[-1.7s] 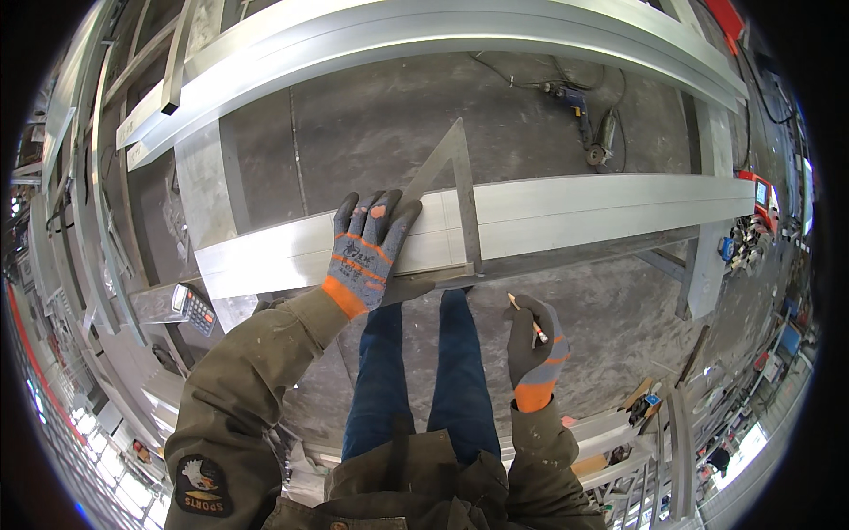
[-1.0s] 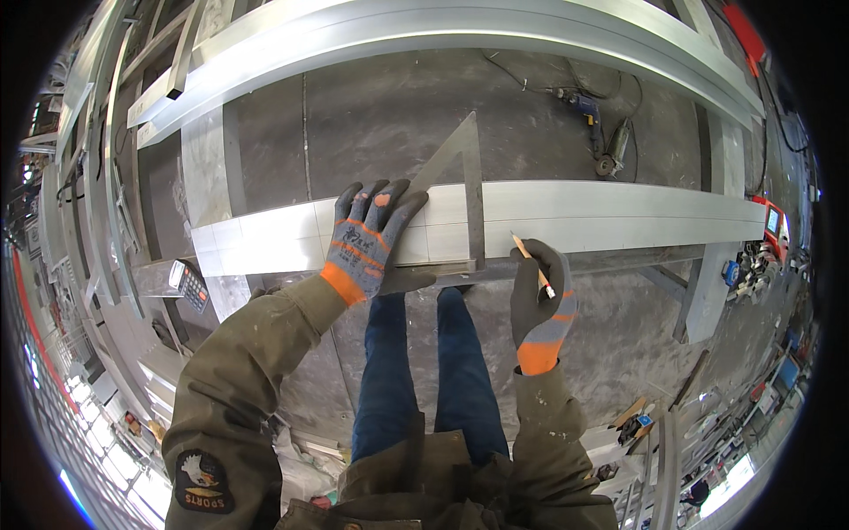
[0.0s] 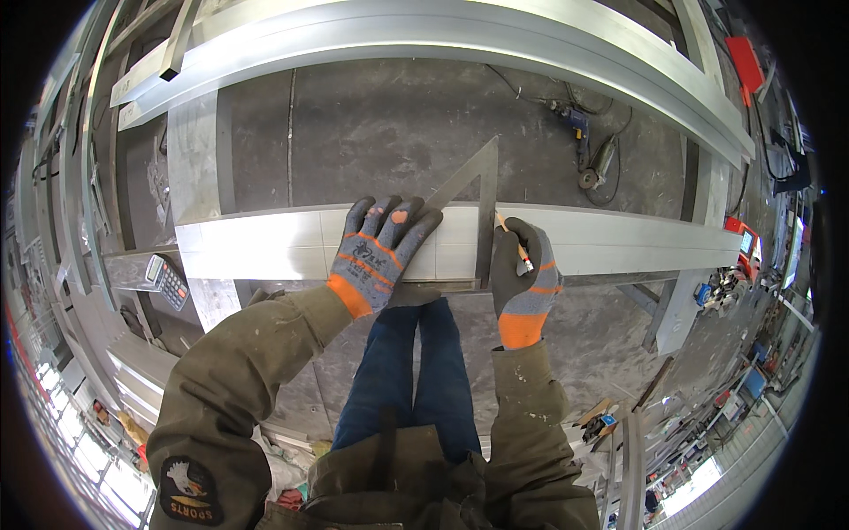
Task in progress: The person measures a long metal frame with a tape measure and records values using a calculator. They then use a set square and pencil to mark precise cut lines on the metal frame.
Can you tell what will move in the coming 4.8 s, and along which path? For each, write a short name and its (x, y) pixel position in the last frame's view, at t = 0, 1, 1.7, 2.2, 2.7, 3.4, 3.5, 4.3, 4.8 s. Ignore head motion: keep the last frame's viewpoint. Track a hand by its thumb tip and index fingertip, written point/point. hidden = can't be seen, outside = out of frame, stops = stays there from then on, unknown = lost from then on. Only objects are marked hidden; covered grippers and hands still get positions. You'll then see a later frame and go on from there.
metal triangular set square: (463, 231) (490, 230) (496, 231) (498, 232) (497, 231) (499, 232) (500, 231) (499, 231) (530, 231)
wooden pencil: (515, 240) (571, 302) (573, 270) (572, 270) (571, 269) (556, 241) (556, 240) (545, 292) (585, 306)
left hand: (431, 293)/(433, 215) (464, 291)/(467, 211) (473, 291)/(475, 209) (472, 291)/(472, 209) (469, 293)/(472, 207) (474, 290)/(472, 207) (475, 291)/(473, 207) (475, 292)/(473, 207) (497, 279)/(504, 208)
right hand: (510, 236)/(511, 223) (571, 291)/(556, 290) (570, 262)/(564, 249) (570, 264)/(565, 249) (570, 262)/(563, 250) (551, 242)/(553, 227) (551, 240)/(552, 226) (536, 289)/(542, 276) (577, 299)/(573, 292)

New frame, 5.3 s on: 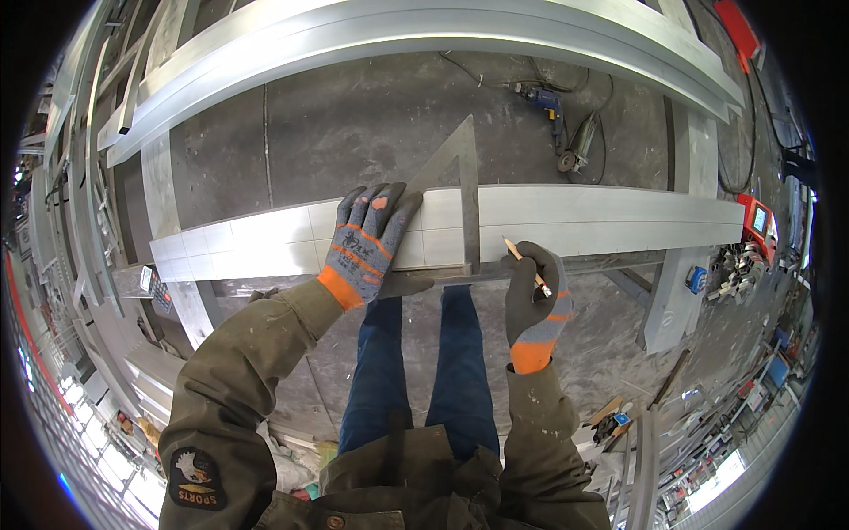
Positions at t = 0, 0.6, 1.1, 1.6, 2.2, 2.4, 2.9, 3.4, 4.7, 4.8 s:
metal triangular set square: (447, 216) (450, 217) (452, 218) (453, 218) (450, 218) (448, 218) (488, 212) (491, 214) stops
wooden pencil: (527, 266) (502, 259) (501, 315) (504, 222) (508, 273) (546, 275) (580, 262) (563, 259) (563, 234) (557, 225)
left hand: (426, 282)/(413, 197) (426, 280)/(413, 196) (409, 260)/(418, 195) (422, 276)/(417, 196) (417, 265)/(418, 197) (419, 269)/(416, 197) (454, 269)/(454, 194) (467, 279)/(459, 193) stops
right hand: (522, 261)/(520, 248) (495, 257)/(498, 242) (495, 300)/(496, 288) (498, 215)/(500, 204) (505, 259)/(504, 254) (543, 270)/(539, 260) (578, 253)/(569, 245) (562, 254)/(556, 242) (558, 232)/(557, 219) (552, 218)/(551, 205)

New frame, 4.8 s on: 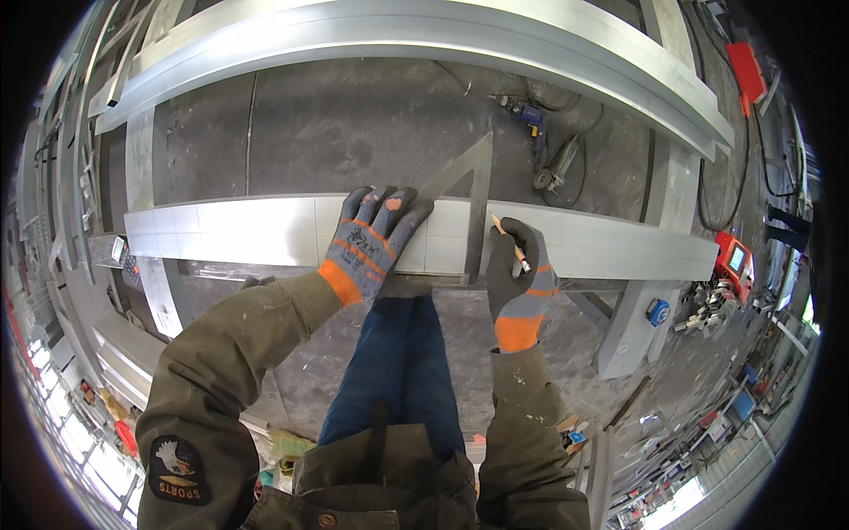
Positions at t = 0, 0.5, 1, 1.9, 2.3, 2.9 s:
metal triangular set square: (452, 227) (455, 229) (455, 231) (494, 228) stops
wooden pencil: (511, 242) (508, 236) (501, 268) (569, 279) stops
left hand: (415, 282)/(416, 204) (422, 274)/(430, 204) (418, 270)/(428, 206) (465, 287)/(471, 208) (459, 286)/(466, 207) (462, 288)/(464, 208)
right hand: (507, 236)/(508, 223) (501, 231)/(504, 222) (500, 259)/(501, 249) (562, 273)/(561, 259) (561, 272)/(556, 258) (556, 270)/(551, 260)

